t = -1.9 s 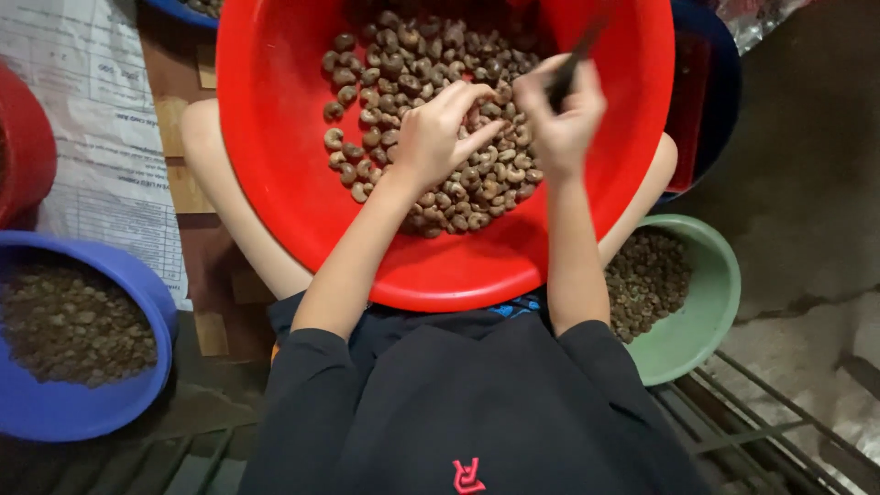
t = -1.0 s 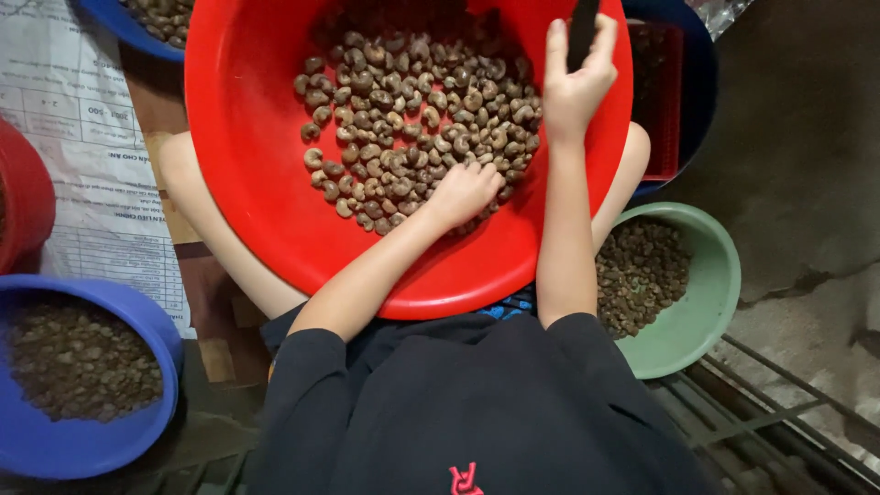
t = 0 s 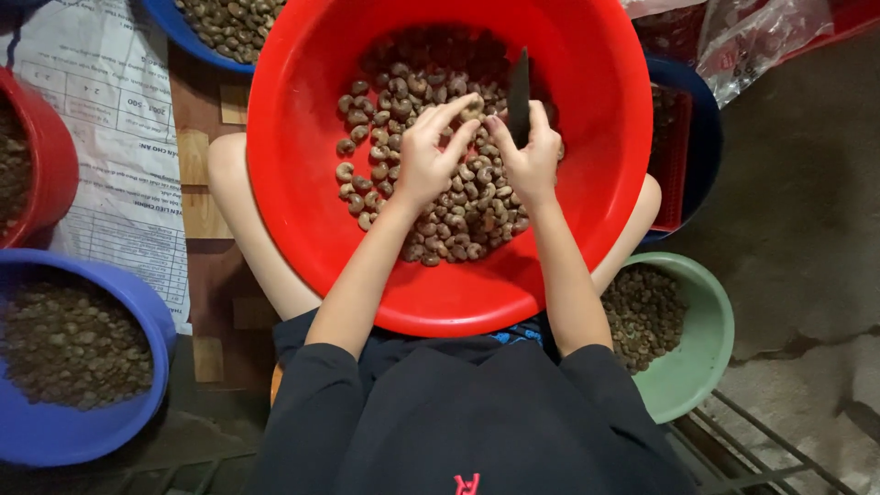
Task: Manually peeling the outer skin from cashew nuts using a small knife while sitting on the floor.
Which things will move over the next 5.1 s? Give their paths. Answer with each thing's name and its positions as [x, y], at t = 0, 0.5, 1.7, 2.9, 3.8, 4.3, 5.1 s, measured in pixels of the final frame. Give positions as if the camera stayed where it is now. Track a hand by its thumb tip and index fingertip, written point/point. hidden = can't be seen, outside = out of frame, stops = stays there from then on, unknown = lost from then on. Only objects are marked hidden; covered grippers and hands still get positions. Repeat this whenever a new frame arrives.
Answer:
small dark knife: [518, 102] [494, 110] [515, 102] [523, 98] [524, 89] [813, 90] [739, 92]
brown cashew nut: [474, 107] [455, 106] [482, 116] [485, 121] [489, 117] hidden hidden
left hand: [474, 124]/[475, 98] [452, 119]/[449, 100] [476, 126]/[483, 116] [479, 140]/[481, 110] [487, 135]/[485, 133] [476, 83]/[455, 51] [478, 143]/[479, 139]
right hand: [489, 119]/[502, 117] [513, 127]/[514, 118] [488, 120]/[498, 120] [504, 123]/[498, 115] [495, 118]/[495, 103] [780, 91]/[808, 70] [733, 85]/[728, 81]

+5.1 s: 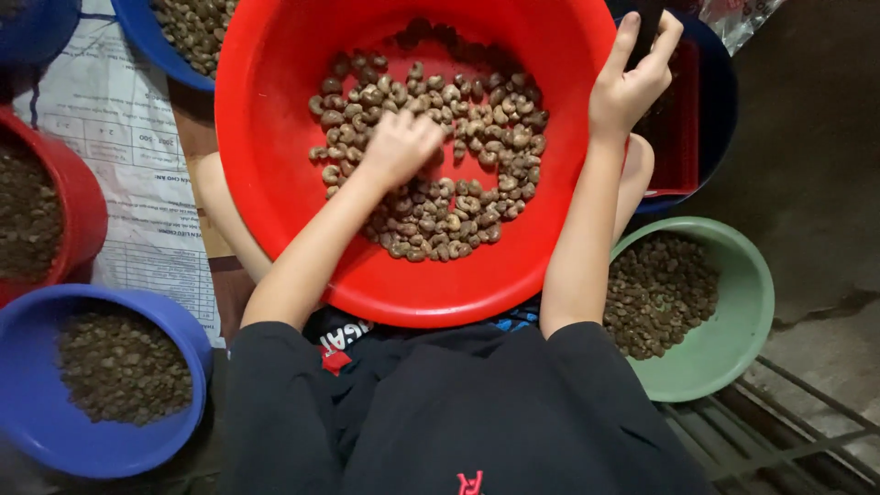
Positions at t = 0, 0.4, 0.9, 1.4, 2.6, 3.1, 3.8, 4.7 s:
small dark knife: [646, 28] [600, 36] [464, 69] [435, 96] [455, 79] [442, 103] [463, 73] [463, 79]
brown cashew nut: hidden [412, 97] [430, 104] [385, 82] [430, 107] [390, 85] [423, 110] [424, 115]
left hand: [431, 130]/[429, 126] [403, 90]/[419, 96] [422, 121]/[425, 103] [388, 99]/[382, 77] [412, 110]/[433, 112] [390, 101]/[396, 86] [420, 129]/[408, 91] [424, 130]/[414, 112]
right hand: [635, 22]/[635, 18] [579, 30]/[584, 19] [442, 98]/[445, 93] [442, 106]/[444, 93] [438, 104]/[437, 100] [444, 103]/[440, 88] [442, 108]/[436, 111] [437, 99]/[442, 95]

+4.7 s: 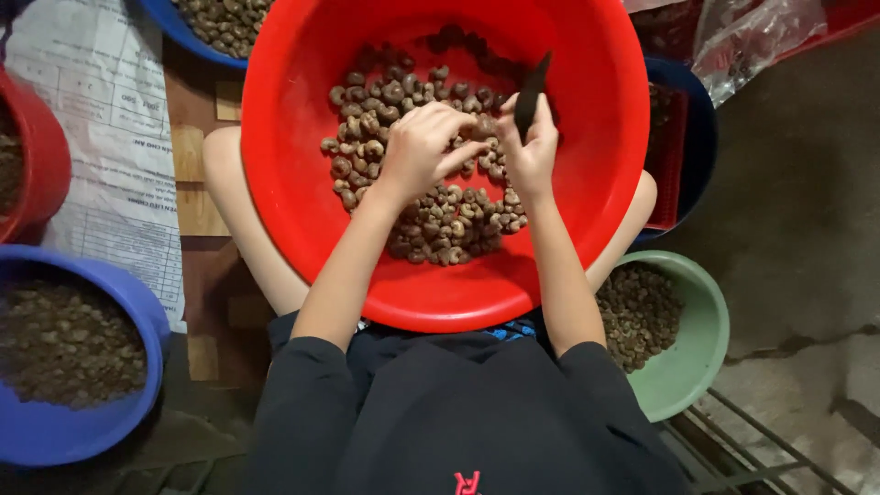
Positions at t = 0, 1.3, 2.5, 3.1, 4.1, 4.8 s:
small dark knife: [529, 99] [581, 79] [492, 109] [531, 96] [493, 118] [555, 88]
brown cashew nut: hidden hidden [473, 90] [495, 130] [477, 99] hidden
left hand: [481, 141]/[474, 122] [499, 120]/[498, 114] [470, 105]/[472, 87] [472, 117]/[484, 121] [473, 118]/[471, 99] [482, 143]/[471, 109]
right hand: [501, 114]/[503, 110] [569, 92]/[576, 93] [498, 122]/[510, 135] [506, 121]/[495, 115] [500, 123]/[510, 130] [517, 117]/[522, 108]

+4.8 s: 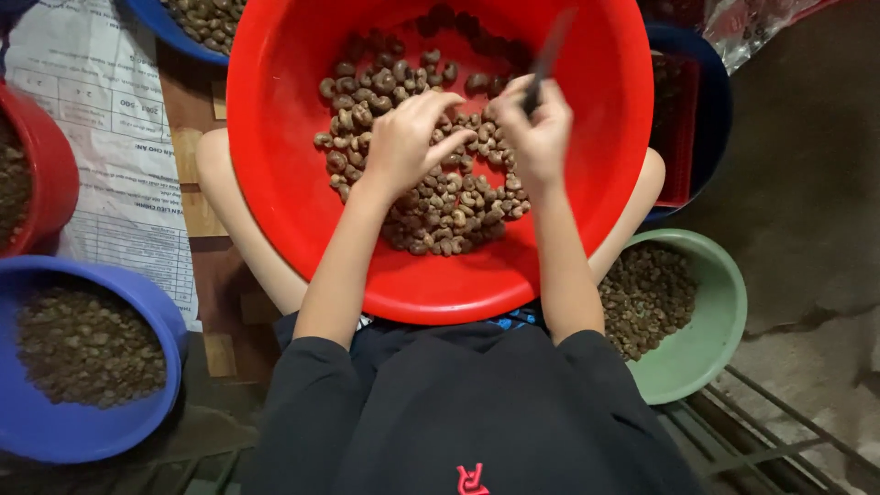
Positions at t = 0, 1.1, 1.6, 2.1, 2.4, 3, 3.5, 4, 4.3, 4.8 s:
small dark knife: [542, 69] [479, 92] [491, 100] [490, 85] [503, 85] [474, 101] [480, 108] [499, 86] [492, 105] [486, 86]
brown cashew nut: hidden [441, 92] [440, 98] [464, 115] [473, 120] [437, 87] [442, 101] [466, 121] [447, 99] [448, 100]
left hand: [469, 131]/[456, 96] [439, 111]/[445, 98] [442, 117]/[438, 99] [459, 131]/[460, 108] [453, 120]/[474, 133] [441, 101]/[451, 92] [446, 117]/[448, 107] [463, 135]/[462, 111] [449, 115]/[456, 105] [446, 114]/[446, 95]
right hand: [504, 102]/[508, 92] [485, 104]/[478, 102] [491, 105]/[499, 108] [464, 108]/[475, 122] [482, 112]/[476, 107] [474, 111]/[482, 118] [478, 111]/[489, 123] [483, 121]/[474, 125] [484, 112]/[478, 112] [497, 99]/[498, 96]

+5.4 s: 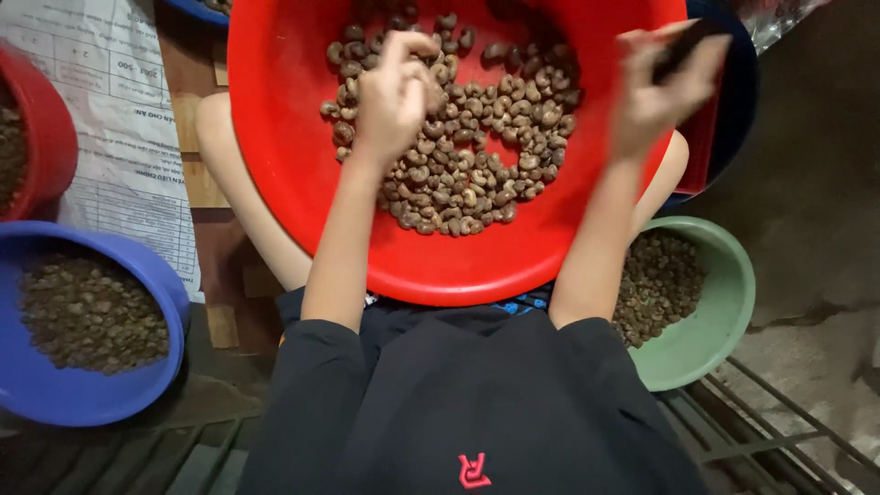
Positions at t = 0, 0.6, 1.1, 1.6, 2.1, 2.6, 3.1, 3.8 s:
small dark knife: [679, 49] [703, 28] [529, 35] [525, 36] [522, 41] [499, 60] [497, 53] [526, 45]
brown cashew nut: hidden hidden hidden [494, 64] [487, 82] [456, 54] [466, 61] [480, 79]
left hand: [407, 85]/[438, 46] [411, 126]/[409, 106] [471, 117]/[474, 75] [483, 73]/[483, 62] [482, 96]/[492, 72] [454, 73]/[447, 57] [464, 84]/[451, 68] [483, 103]/[474, 52]
right hand: [659, 33]/[670, 26] [684, 9]/[701, 3] [525, 63]/[535, 49] [505, 63]/[509, 60] [498, 75]/[507, 61] [510, 67]/[515, 74] [514, 66]/[524, 69] [499, 78]/[497, 71]

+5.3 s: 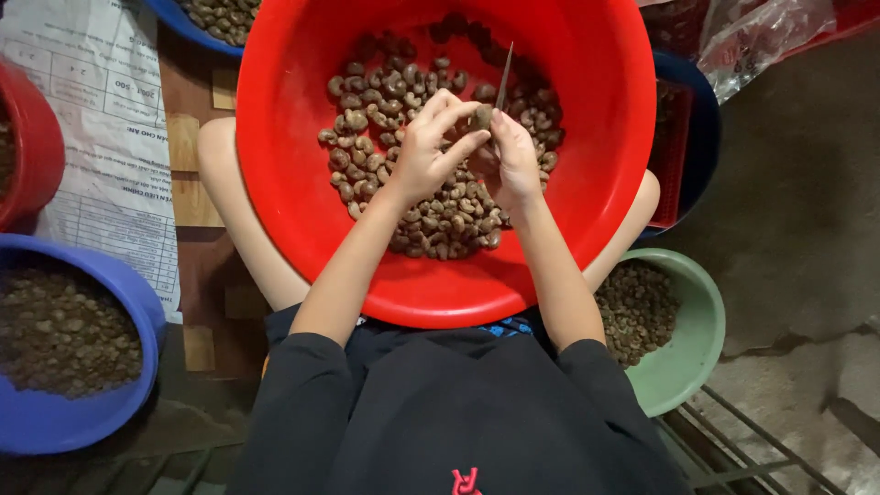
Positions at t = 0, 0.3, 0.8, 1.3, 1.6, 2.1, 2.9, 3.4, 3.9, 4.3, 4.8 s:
small dark knife: [503, 85] [492, 118] [493, 112] [525, 97] [701, 118] [612, 78] [493, 117] [533, 103] [503, 121] [512, 107] [516, 114]
brown cashew nut: [481, 117] [465, 111] [463, 103] [488, 125] hidden hidden hidden hidden hidden hidden hidden
brown cashew nut: hidden hidden hidden hidden hidden hidden [468, 103] [500, 137] [481, 110] [483, 110] [491, 141]
left hand: [485, 132]/[483, 107] [463, 126]/[463, 120] [461, 117]/[464, 115] [493, 138]/[487, 127] [470, 172]/[465, 144] [468, 160]/[463, 158] [468, 119]/[467, 97] [501, 152]/[490, 134] [476, 117]/[487, 127] [484, 124]/[490, 118] [487, 158]/[494, 131]
right hand: [500, 112]/[474, 122] [496, 119]/[504, 125] [499, 114]/[512, 128] [491, 122]/[503, 106] [690, 117]/[681, 89] [592, 81]/[587, 89] [500, 129]/[506, 126] [507, 118]/[503, 125] [507, 130]/[505, 137] [516, 124]/[525, 132] [494, 131]/[493, 142]

